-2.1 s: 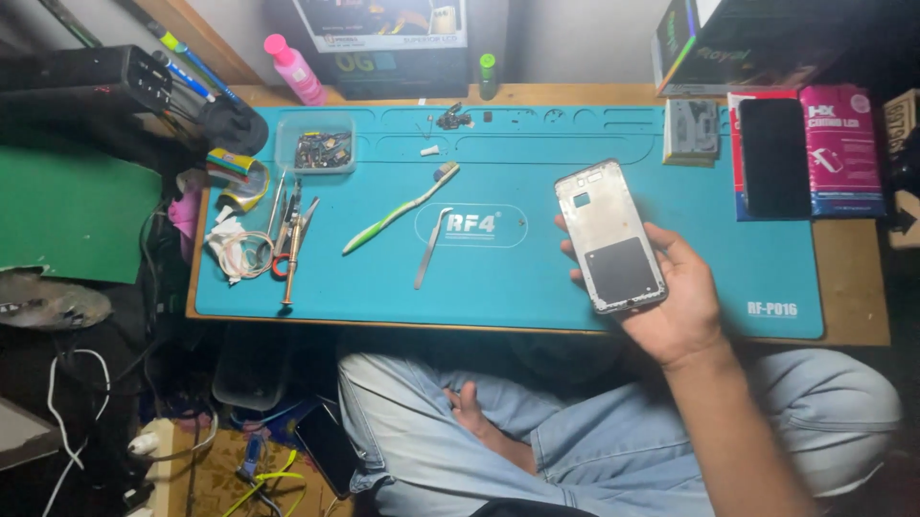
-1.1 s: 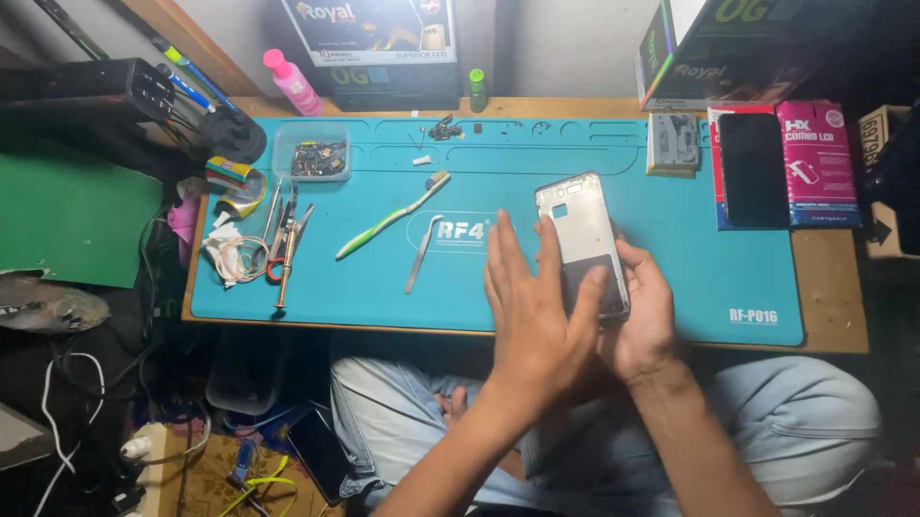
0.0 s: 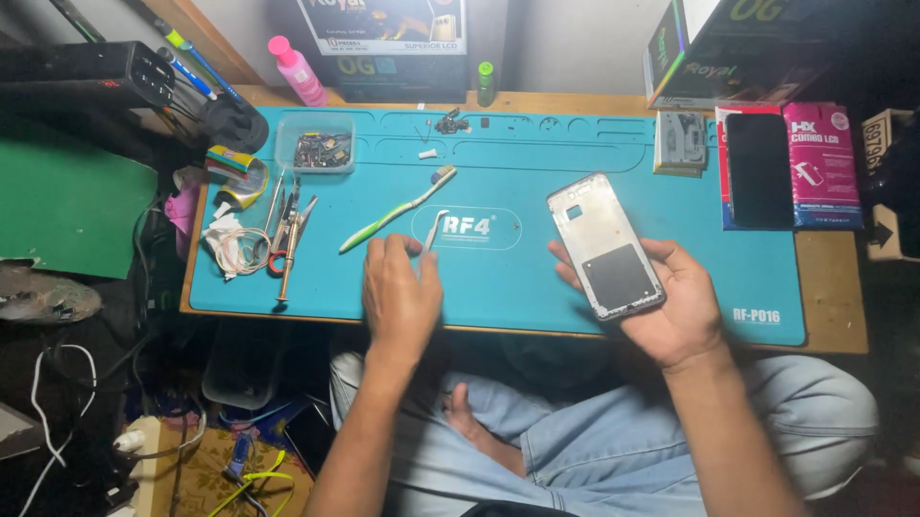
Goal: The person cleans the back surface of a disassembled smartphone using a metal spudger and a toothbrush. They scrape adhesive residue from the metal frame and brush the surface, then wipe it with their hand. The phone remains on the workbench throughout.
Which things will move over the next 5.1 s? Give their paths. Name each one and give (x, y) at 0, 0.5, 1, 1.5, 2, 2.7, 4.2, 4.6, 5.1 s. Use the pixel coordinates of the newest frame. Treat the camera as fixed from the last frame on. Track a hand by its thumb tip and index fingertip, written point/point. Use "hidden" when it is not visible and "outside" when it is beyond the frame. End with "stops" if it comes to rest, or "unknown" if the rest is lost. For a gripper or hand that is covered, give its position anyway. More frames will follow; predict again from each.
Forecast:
silver smartphone frame: (605, 247) (570, 259) (561, 272) (562, 273) (551, 289) (492, 325) (544, 289) (554, 248) (556, 256)
curved metal tweezers: (431, 241) (486, 228) (505, 198) (510, 204) (466, 213) (409, 292) (494, 231) (451, 215) (503, 181)
left hand: (433, 262)/(417, 255) (512, 228)/(501, 217) (541, 208)/(530, 211) (545, 218)/(535, 220) (498, 213)/(491, 214) (447, 285)/(444, 283) (516, 243)/(505, 241) (475, 210)/(466, 212) (525, 179)/(526, 191)
right hand: (632, 238)/(589, 218) (596, 241)/(560, 222) (578, 250)/(544, 224) (579, 250)/(544, 229) (569, 269)/(534, 243) (502, 306)/(479, 279) (606, 228)/(522, 245) (579, 234)/(537, 210) (563, 228)/(530, 227)

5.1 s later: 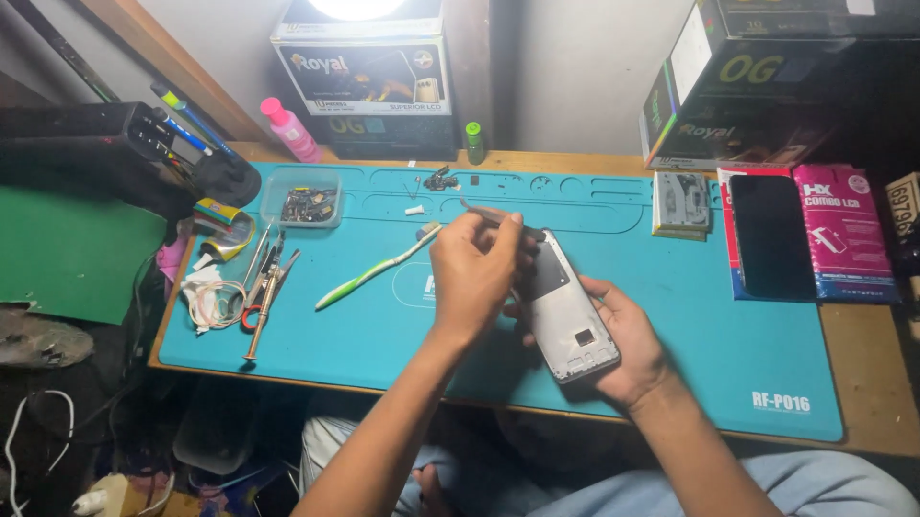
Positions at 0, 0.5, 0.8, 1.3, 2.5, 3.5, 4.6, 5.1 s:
curved metal tweezers: (502, 221) (503, 227) (524, 245) (522, 236) (514, 223) (536, 252) (552, 274) (541, 260)
left hand: (526, 220)/(528, 233) (530, 227)/(535, 239) (539, 238)/(542, 250) (533, 230)/(541, 243) (532, 227)/(535, 243) (548, 245)/(549, 261) (557, 261)/(556, 278) (560, 263)/(561, 275)
right hand: (570, 275)/(535, 273) (574, 278)/(540, 274) (572, 278)/(539, 272) (571, 285)/(541, 270) (571, 288)/(539, 269) stops

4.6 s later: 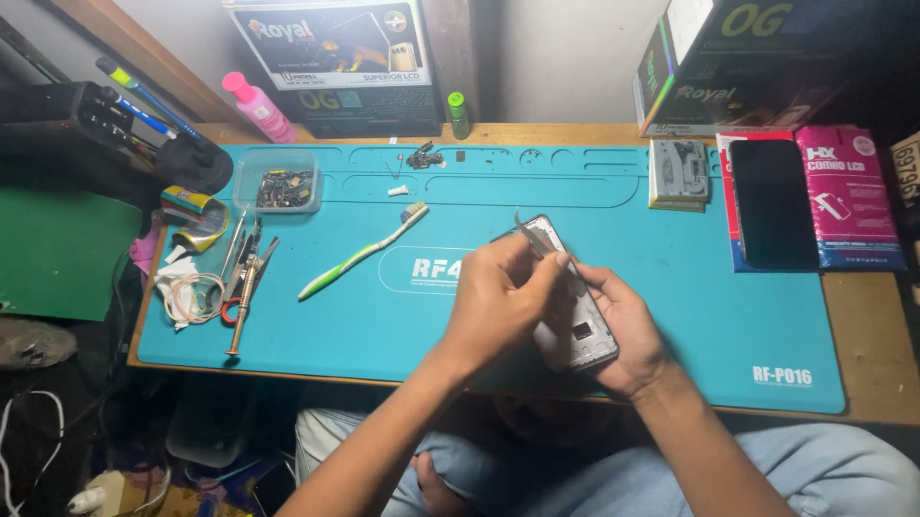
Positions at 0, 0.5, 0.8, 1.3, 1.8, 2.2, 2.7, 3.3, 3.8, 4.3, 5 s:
silver smartphone frame: (558, 294) (560, 298) (559, 300) (553, 296) (555, 291) (559, 291) (559, 289) (561, 288) (578, 270) (578, 267) (564, 285)
curved metal tweezers: (546, 256) (534, 242) (536, 249) (558, 287) (568, 292) (575, 299) (497, 256) (521, 293) (584, 308) (577, 291) (553, 260)
left hand: (551, 242)/(551, 260) (555, 244)/(555, 257) (564, 252)/(560, 268) (569, 274)/(568, 287) (570, 281)/(573, 299) (595, 294)/(584, 319) (516, 252)/(525, 263) (543, 290)/(546, 299) (597, 305)/(606, 322) (598, 290)/(603, 313) (568, 254)/(582, 273)
right hand: (576, 277)/(545, 263) (573, 271)/(538, 261) (574, 273)/(541, 264) (576, 273)/(547, 264) (579, 272)/(548, 258) (579, 261)/(546, 258) (578, 262)/(543, 259) (583, 260)/(547, 261) (602, 247)/(570, 251) (601, 247)/(572, 249) (597, 271)/(568, 265)

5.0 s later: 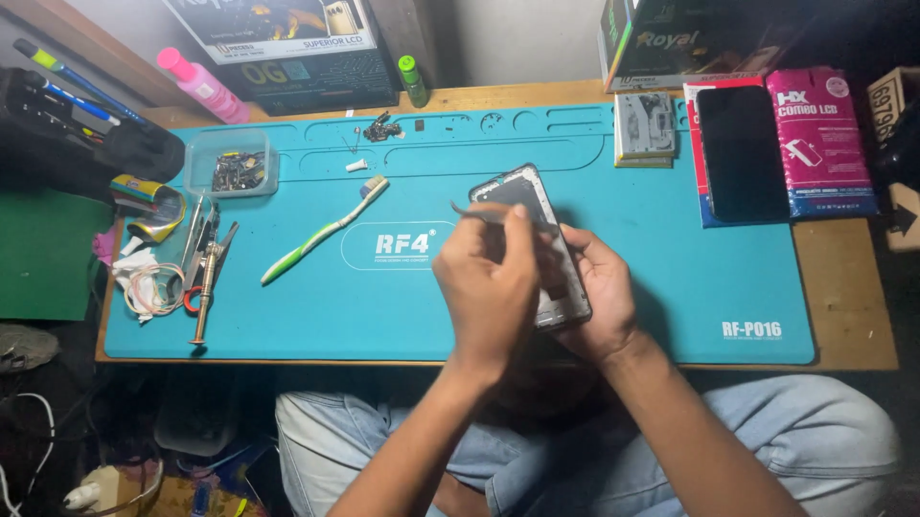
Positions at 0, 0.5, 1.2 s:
silver smartphone frame: (532, 248) (542, 236) (563, 237)
curved metal tweezers: (502, 220) (328, 194) (312, 219)
left hand: (516, 212)/(533, 231) (350, 187)/(366, 190) (326, 227)/(322, 217)
right hand: (564, 232)/(535, 228) (570, 196)/(519, 183) (613, 201)/(544, 173)

